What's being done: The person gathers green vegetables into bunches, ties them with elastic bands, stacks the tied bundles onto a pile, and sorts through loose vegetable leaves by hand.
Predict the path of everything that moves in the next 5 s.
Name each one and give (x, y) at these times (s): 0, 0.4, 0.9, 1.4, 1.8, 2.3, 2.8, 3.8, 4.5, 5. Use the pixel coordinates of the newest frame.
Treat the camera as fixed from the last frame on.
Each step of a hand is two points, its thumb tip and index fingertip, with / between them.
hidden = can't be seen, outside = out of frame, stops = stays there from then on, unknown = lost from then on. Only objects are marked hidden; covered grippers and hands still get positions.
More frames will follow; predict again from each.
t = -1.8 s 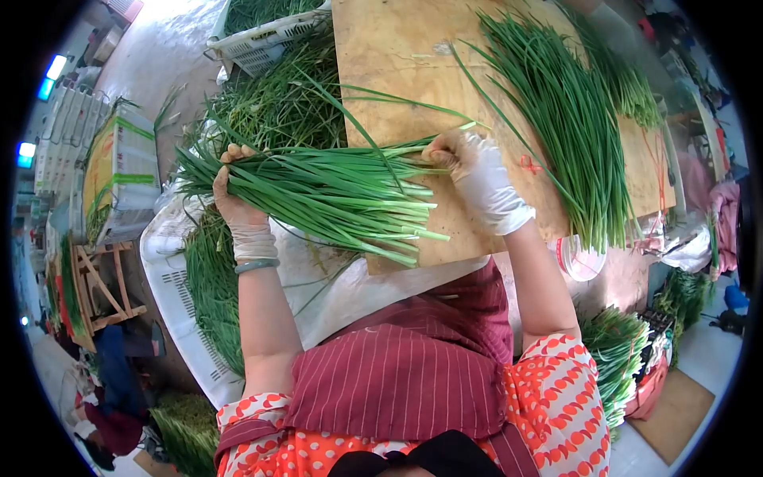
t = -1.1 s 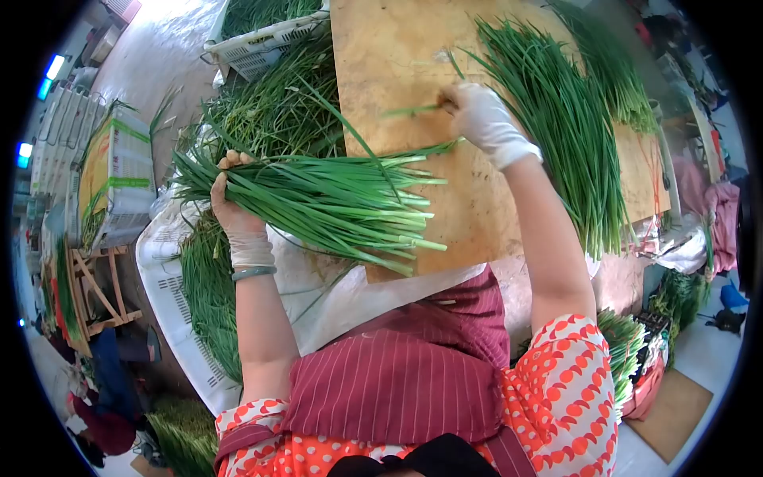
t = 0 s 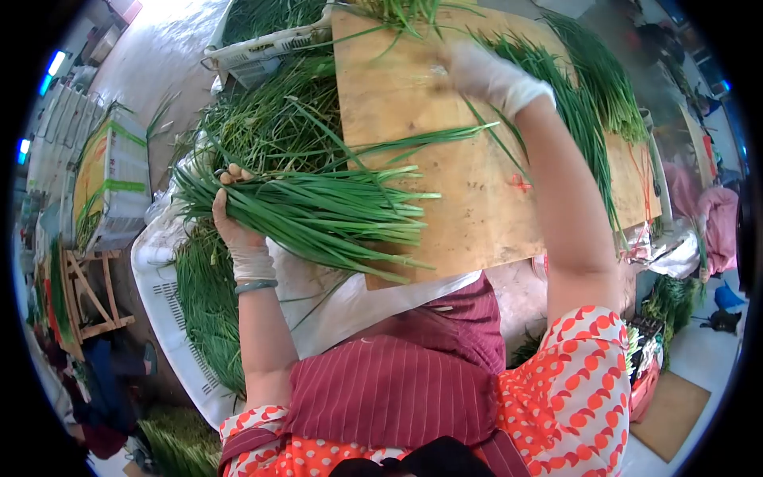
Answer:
handful of green chives: (308, 212) (303, 219) (309, 183) (401, 97) (322, 125) (249, 162) (459, 46) (542, 90) (575, 163) hidden
large bunch of green chives: (575, 122) (575, 122) (575, 122) (575, 122) (575, 122) (575, 122) (575, 122) (575, 122) (593, 160) (578, 155)
single chive stalk: (423, 140) (473, 46) hidden hidden hidden hidden hidden hidden hidden hidden
left hand: (222, 193)/(226, 178) (218, 201)/(222, 188) (250, 136)/(255, 128) (230, 74)/(273, 57) (226, 175)/(240, 158) (264, 156)/(296, 144) (527, 76)/(498, 35) (580, 121)/(567, 104) (596, 160)/(587, 156) (567, 196)/(559, 177)
right hand: (429, 79)/(418, 59) (492, 62)/(494, 55) (385, 240)/(394, 177) (471, 203)/(489, 154) (410, 181)/(415, 143) (351, 189)/(328, 144) (409, 169)/(452, 80) (550, 188)/(575, 154) (605, 224)/(630, 198) (580, 207)/(614, 175)

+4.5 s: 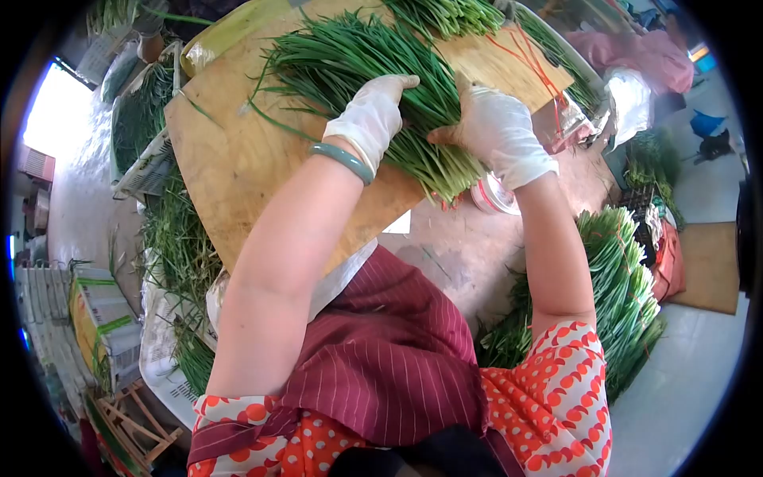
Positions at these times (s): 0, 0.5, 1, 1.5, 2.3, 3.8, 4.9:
large bunch of green chives: (393, 83) (382, 92) (366, 92) (390, 84) (390, 84) (390, 84) (395, 97)
red tie string: (348, 157) (348, 157) (348, 157) (353, 149) (360, 137) (362, 127) (351, 131)
left hand: (410, 78)/(406, 81) (327, 156)/(338, 135) (424, 161)/(396, 140) (425, 180)/(419, 160) (373, 133)/(371, 124) (376, 125)/(376, 117) (360, 127)/(360, 121)
right hand: (434, 139)/(462, 88) (415, 137)/(433, 79) (408, 128)/(377, 60) (342, 148)/(345, 145) (378, 112)/(368, 109) (492, 95)/(488, 89) (463, 87)/(460, 92)

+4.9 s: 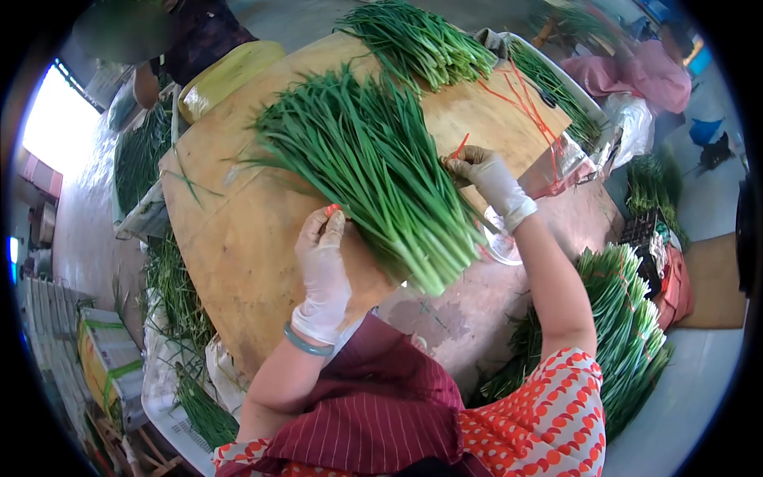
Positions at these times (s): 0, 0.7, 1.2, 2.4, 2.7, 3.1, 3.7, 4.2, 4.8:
large bunch of green chives: (376, 173) (260, 242) (247, 247) (244, 245) (246, 242) (243, 245) (240, 244) (253, 243) (147, 302)
red tie string: (333, 211) (222, 278) (211, 278) (212, 272) (214, 269) (208, 266) (228, 274) (248, 281) (186, 323)
left hand: (336, 216)/(337, 208) (214, 276)/(219, 272) (210, 283)/(218, 277) (205, 285)/(204, 279) (209, 284)/(207, 274) (203, 279)/(207, 274) (205, 298)/(204, 292) (198, 300)/(180, 274) (215, 369)/(180, 332)
right hand: (448, 158)/(446, 163) (245, 317)/(228, 306) (226, 313)/(219, 303) (209, 288)/(208, 286) (213, 286)/(208, 283) (216, 284)/(206, 279) (218, 291)/(221, 282) (262, 280)/(261, 285) (161, 320)/(171, 314)

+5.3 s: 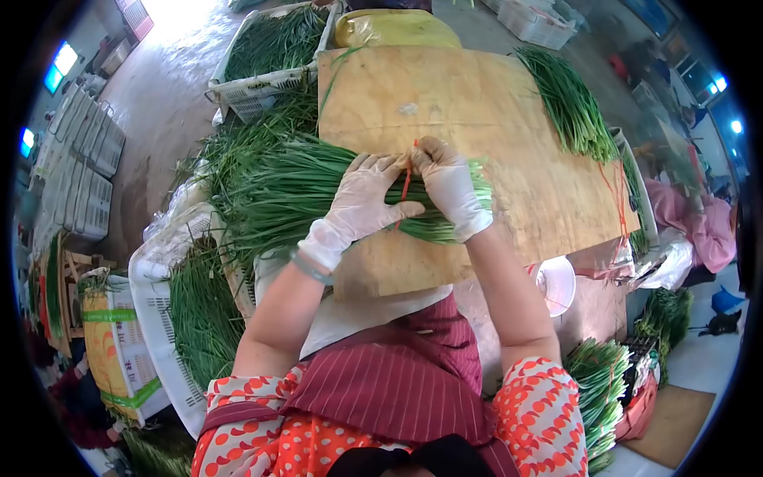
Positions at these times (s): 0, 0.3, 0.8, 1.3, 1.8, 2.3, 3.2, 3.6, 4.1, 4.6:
large bunch of green chives: (346, 191) (345, 192) (354, 183) (335, 208) (324, 211) (290, 143) (481, 48) (234, 187) (286, 219) (331, 189)
red tie string: (408, 179) (404, 199) (405, 177) (412, 206) (406, 198) (393, 228) (398, 240) (393, 217) (386, 191) (410, 178)
left hand: (418, 204)/(401, 156) (410, 181)/(404, 168) (404, 196)/(385, 130) (407, 223)/(395, 158) (391, 230)/(373, 181) (371, 209)/(349, 172) (477, 89)/(436, 29) (115, 180)/(134, 153) (393, 206)/(359, 143) (392, 197)/(384, 141)
right hand: (411, 150)/(408, 155) (414, 153)/(409, 162) (416, 193)/(415, 191) (435, 179)/(437, 160) (389, 157)/(399, 121) (364, 204)/(365, 112) (472, 111)/(490, 73) (316, 189)/(258, 127) (402, 173)/(393, 117) (454, 137)/(455, 112)

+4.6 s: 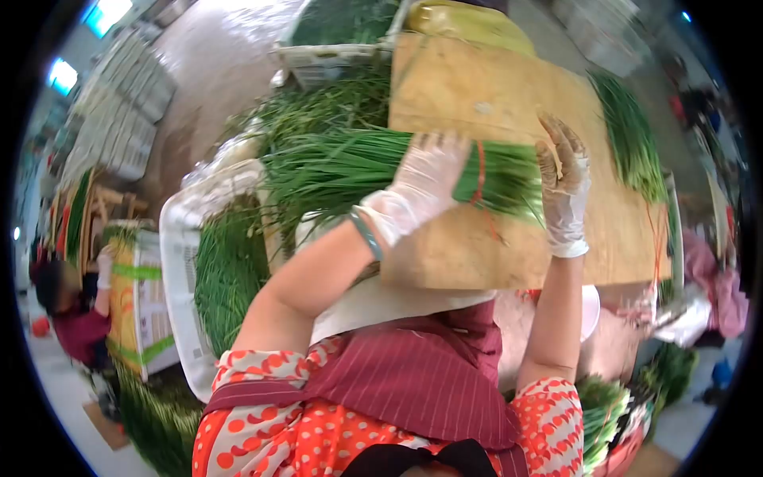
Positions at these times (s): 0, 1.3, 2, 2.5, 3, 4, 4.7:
large bunch of green chives: (399, 173) (410, 144) (414, 160) (419, 163) (443, 178) (602, 290) (509, 442)
red tie string: (480, 179) (478, 165) (493, 197) (487, 206) (539, 229) (633, 281) outside
left hand: (458, 193)/(461, 136) (478, 160)/(501, 119) (485, 165)/(501, 133) (480, 188)/(514, 140) (510, 199)/(537, 169) (607, 352)/(625, 323) (596, 255)/(600, 244)
right hand: (538, 151)/(543, 126) (492, 188)/(488, 196) (512, 200)/(504, 218) (507, 227)/(498, 235) (561, 212)/(544, 206) (646, 390)/(649, 375) outside

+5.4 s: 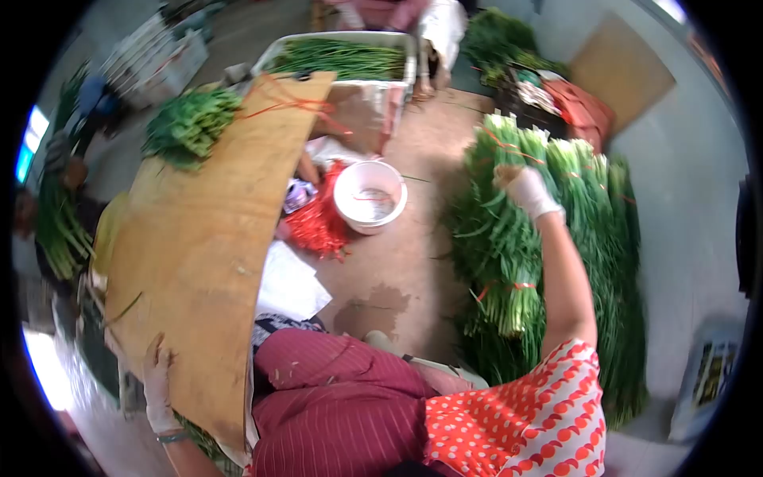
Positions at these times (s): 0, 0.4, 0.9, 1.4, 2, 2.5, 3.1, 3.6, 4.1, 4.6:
bunch of green chives: (191, 123) (191, 123) (191, 123) (191, 123) (191, 123) (195, 132) (168, 186) (175, 198) (163, 260) (154, 323)
red tie string: (304, 107) (304, 107) (281, 114) (221, 232) (240, 243) stops
left hand: (163, 349)/(158, 334) (176, 394)/(170, 384) (161, 360)/(154, 345) (146, 302)/(135, 293) (127, 282)/(130, 277) (153, 155)/(170, 168) (150, 203)/(163, 201) (141, 201)/(153, 200) (132, 276)/(145, 269) (125, 350)/(133, 334)
right hand: (496, 177)/(498, 171) (339, 136)/(347, 117) (303, 138)/(309, 137) (206, 290)/(225, 302) (206, 80)/(216, 81) (180, 126)/(192, 104) (149, 196)/(166, 179) (148, 193)/(163, 202) (129, 270)/(145, 277) (126, 345)/(137, 338)

